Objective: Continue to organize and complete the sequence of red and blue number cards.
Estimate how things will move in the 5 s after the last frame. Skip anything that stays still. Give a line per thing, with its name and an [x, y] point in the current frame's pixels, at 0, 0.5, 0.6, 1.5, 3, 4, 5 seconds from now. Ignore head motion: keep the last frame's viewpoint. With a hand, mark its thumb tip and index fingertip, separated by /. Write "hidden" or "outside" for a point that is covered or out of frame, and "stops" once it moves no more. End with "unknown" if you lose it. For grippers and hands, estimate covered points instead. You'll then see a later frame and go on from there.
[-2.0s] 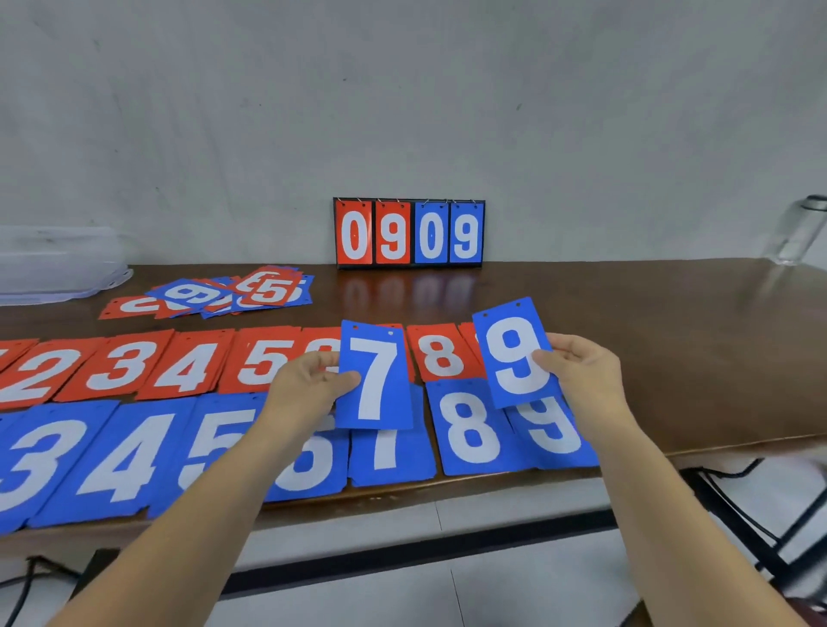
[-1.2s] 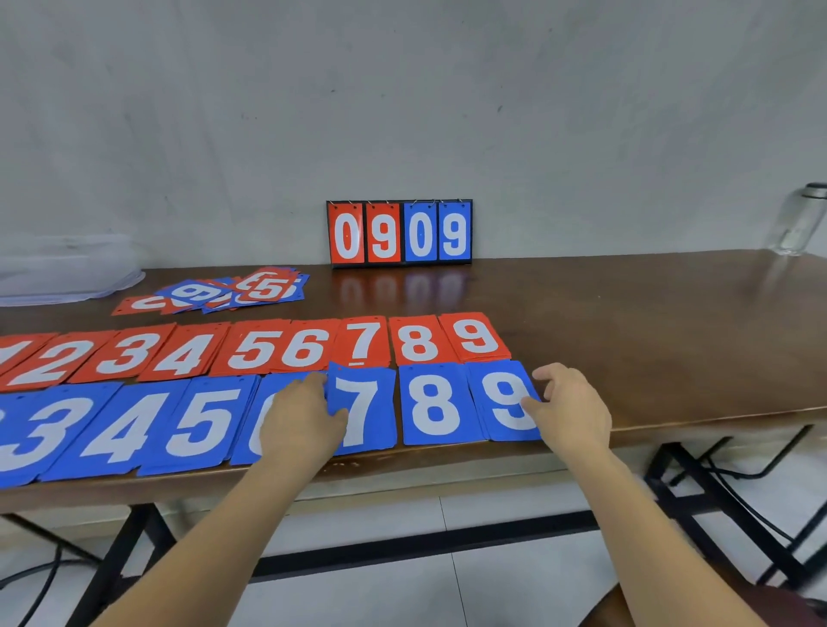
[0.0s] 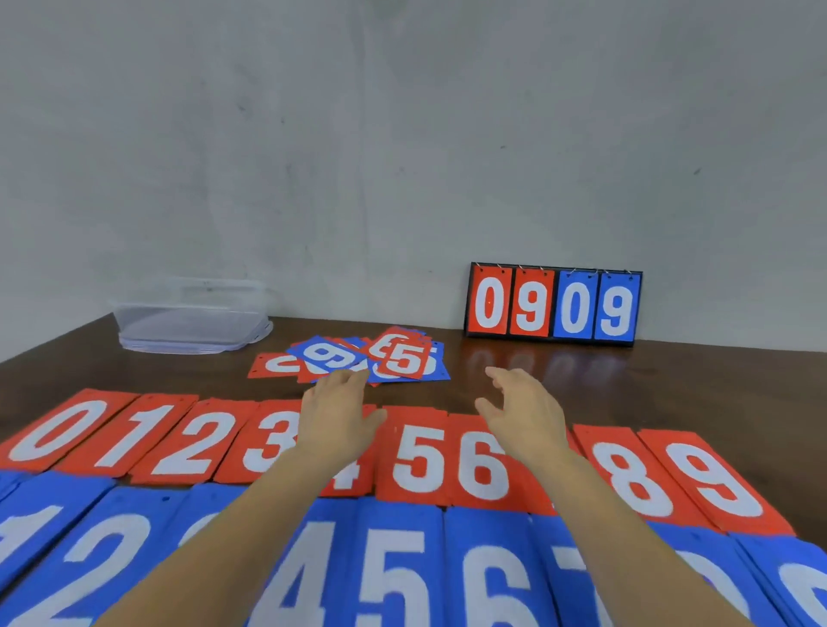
red 5 card: [404, 358] [404, 358] [404, 358] [374, 380] [383, 352] [404, 393] [412, 452]
red 6 card: [388, 344] [388, 344] [388, 344] [391, 343] [455, 369] [498, 390] [483, 459]
left hand: [386, 403]/[365, 362] [349, 374]/[339, 348] [355, 371]/[346, 346] [364, 376]/[363, 356] [359, 356]/[366, 345] [390, 394]/[381, 403] [403, 443]/[386, 408]
right hand: [477, 393]/[488, 358] [394, 369]/[416, 348] [391, 373]/[410, 355] [386, 356]/[399, 344] [465, 369]/[476, 358] [508, 391]/[514, 392] [495, 440]/[499, 417]

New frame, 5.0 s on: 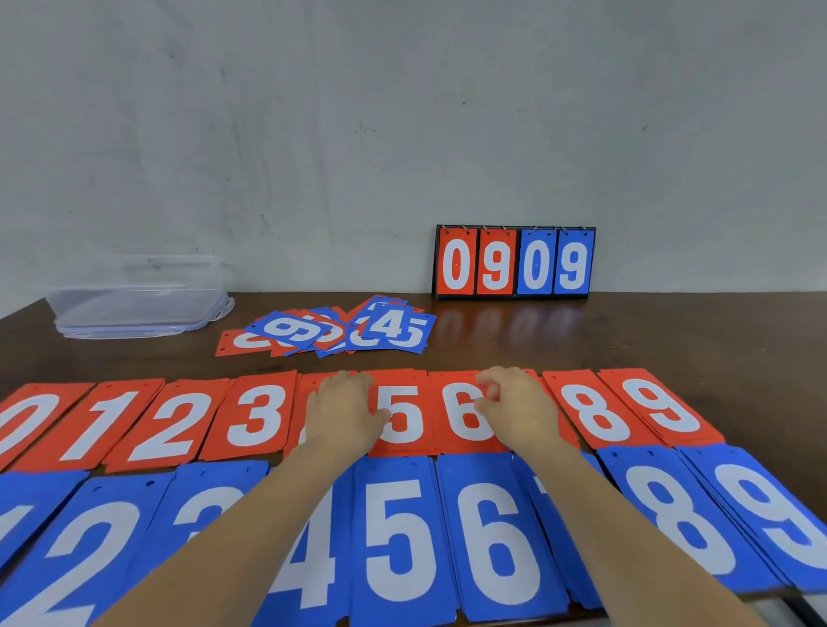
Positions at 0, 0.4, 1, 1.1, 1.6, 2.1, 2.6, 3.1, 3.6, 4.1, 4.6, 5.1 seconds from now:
blue 4 card: [386, 323] [386, 323] [389, 322] [388, 324] [388, 323] [375, 308] [374, 303] [388, 324] [326, 422] [293, 501] [312, 523] [311, 532]
blue 5 card: [412, 334] [412, 334] [412, 334] [414, 331] [406, 333] [415, 306] [445, 300] [503, 320] [475, 408] [411, 482] [406, 510] [411, 517]
left hand: [390, 404]/[370, 373] [383, 381]/[366, 350] [379, 324]/[363, 308] [386, 325]/[368, 307] [391, 331]/[378, 316] [363, 310]/[354, 301] [363, 310]/[357, 312] [380, 334]/[373, 344] [318, 440]/[317, 445] [269, 520]/[248, 494] [272, 543]/[240, 489] [307, 439]/[284, 387]
right hand: [477, 393]/[479, 371] [454, 375]/[460, 353] [407, 342]/[430, 312] [403, 343]/[429, 311] [401, 341]/[418, 326] [423, 316]/[429, 306] [458, 304]/[461, 307] [524, 334]/[524, 332] [509, 436]/[510, 434] [432, 504]/[444, 512] [426, 528]/[440, 497] [399, 429]/[422, 391]

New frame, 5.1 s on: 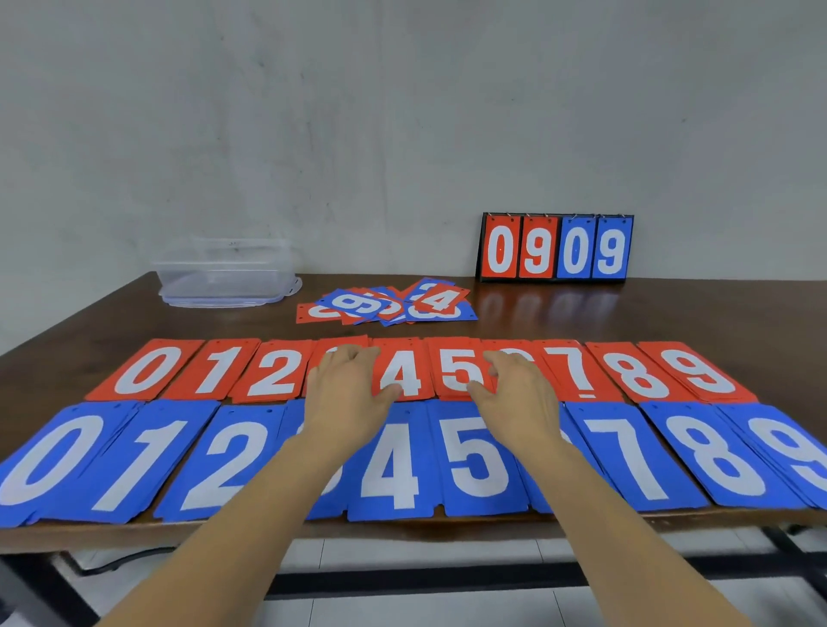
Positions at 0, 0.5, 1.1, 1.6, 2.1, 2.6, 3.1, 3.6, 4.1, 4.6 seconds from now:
red 4 card: [441, 299] [441, 299] [421, 305] [413, 318] [397, 310] [393, 313] [395, 312] [400, 302] [393, 265] [399, 251]
blue 2 card: [426, 287] [426, 287] [426, 287] [426, 287] [433, 284] [457, 306] [454, 309] [453, 290] [458, 263] [415, 259]
red 3 card: hidden hidden hidden hidden [426, 313] [483, 317] [465, 302] stops
blue 3 card: [443, 312] [443, 312] [443, 312] [452, 310] [431, 321] [479, 332] [495, 317] stops
blue 9 card: [355, 304] [355, 304] [355, 304] [356, 294] [341, 304] stops
left hand: [398, 375]/[375, 336] [392, 324]/[376, 303] [388, 314]/[376, 297] [420, 321]/[390, 302] [401, 312]/[378, 297] [399, 304]/[378, 294] [405, 314]/[383, 298] [391, 300]/[386, 283] [383, 269]/[382, 270] [392, 264]/[393, 270]
right hand: [471, 372]/[487, 344] [460, 321]/[472, 309] [412, 326]/[413, 310] [474, 299]/[466, 296] [434, 298]/[437, 284] [460, 299]/[463, 292] [450, 316]/[462, 300] [447, 299]/[466, 276] [470, 261]/[474, 262] [430, 253]/[435, 261]

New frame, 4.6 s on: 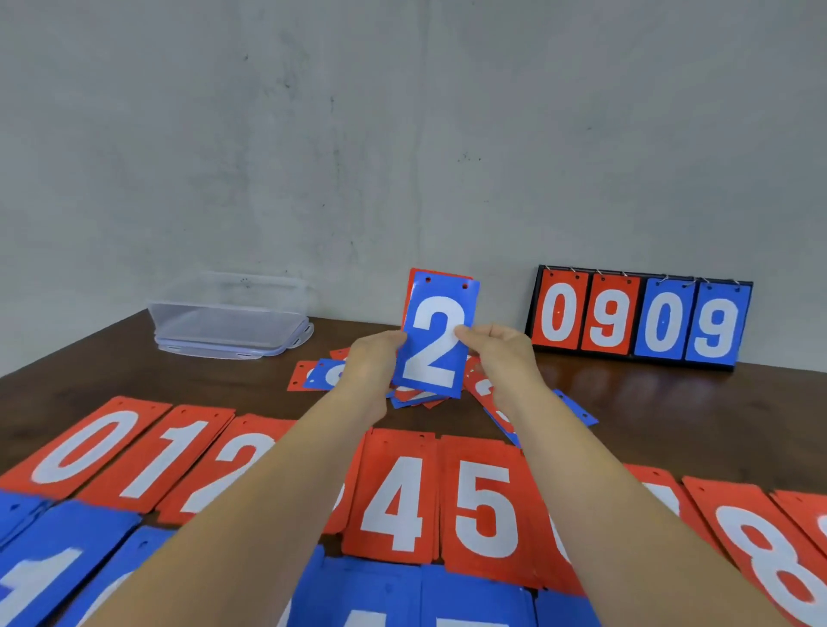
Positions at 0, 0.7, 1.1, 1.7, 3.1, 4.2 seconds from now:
red 4 card: [419, 317] [336, 371] [285, 436] [381, 472] [402, 505] [402, 505]
blue 2 card: [437, 334] [295, 378] [177, 454] [150, 586] [158, 621] [158, 621]
red 3 card: [491, 398] [491, 398] [491, 398] [491, 398] [491, 398] [513, 396]
left hand: [405, 336]/[408, 341] [260, 377]/[263, 385] [116, 460]/[119, 472] [84, 596]/[48, 602] [294, 501]/[289, 436] [507, 396]/[478, 389]
right hand: [457, 328]/[463, 338] [341, 369]/[366, 337] [298, 435]/[328, 395] [399, 468]/[425, 439] [443, 469]/[461, 429] [537, 424]/[589, 408]

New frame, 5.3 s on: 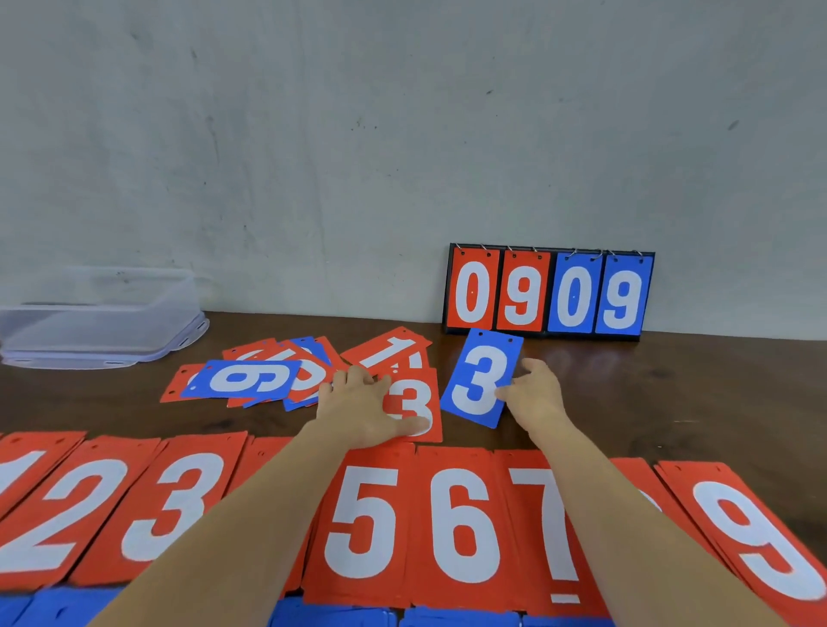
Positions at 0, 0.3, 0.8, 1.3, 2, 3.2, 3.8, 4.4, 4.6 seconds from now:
red 3 card: [408, 406] [408, 394] [385, 357] [274, 369] [155, 472] [156, 510] stops
blue 3 card: [482, 378] [491, 363] [505, 347] [463, 360] [311, 484] outside stops
red 5 card: [308, 372] [308, 372] [308, 372] [308, 372] [308, 372] [308, 372] [308, 372] [318, 377] [332, 384]
left hand: [424, 418]/[388, 374] [414, 403]/[386, 367] [358, 363]/[356, 353] [256, 375]/[250, 374] [130, 485]/[129, 479] [113, 492]/[130, 435] [200, 405]/[213, 372] [221, 396]/[232, 376] [209, 368]/[205, 355]
right hand: [494, 388]/[517, 365] [504, 373]/[509, 363] [518, 359]/[523, 360] [478, 374]/[485, 375] [288, 518]/[308, 492] [125, 605]/[174, 540] [311, 412]/[328, 384] [311, 391]/[324, 391] [328, 378]/[350, 368]

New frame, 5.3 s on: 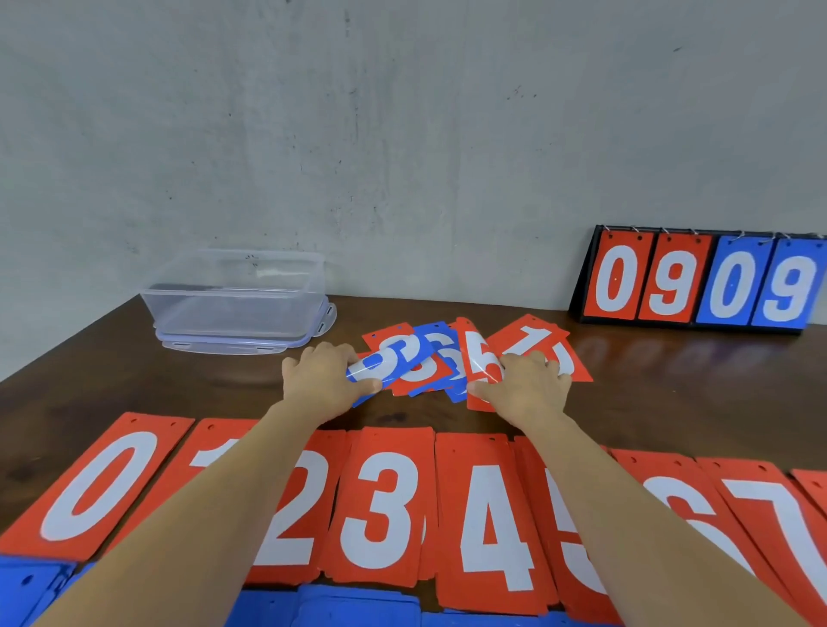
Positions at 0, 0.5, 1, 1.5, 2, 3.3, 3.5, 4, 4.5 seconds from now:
blue 9 card: [384, 363] [358, 322] [382, 337] [433, 383] [551, 412] outside outside outside outside
red 5 card: [479, 362] [480, 345] [455, 341] [450, 354] [472, 432] [581, 517] [591, 522] [689, 572] [667, 586]
left hand: [378, 376]/[355, 359] [346, 337]/[317, 302] [356, 314]/[352, 303] [389, 285]/[405, 315] [442, 402]/[430, 385] [558, 482]/[517, 440] [573, 486]/[538, 440] [688, 531]/[630, 470] [809, 604]/[722, 532]
right hand: [471, 379]/[504, 360] [499, 356]/[502, 342] [481, 334]/[480, 340] [477, 341]/[480, 346] [590, 426]/[598, 400] outside outside outside outside

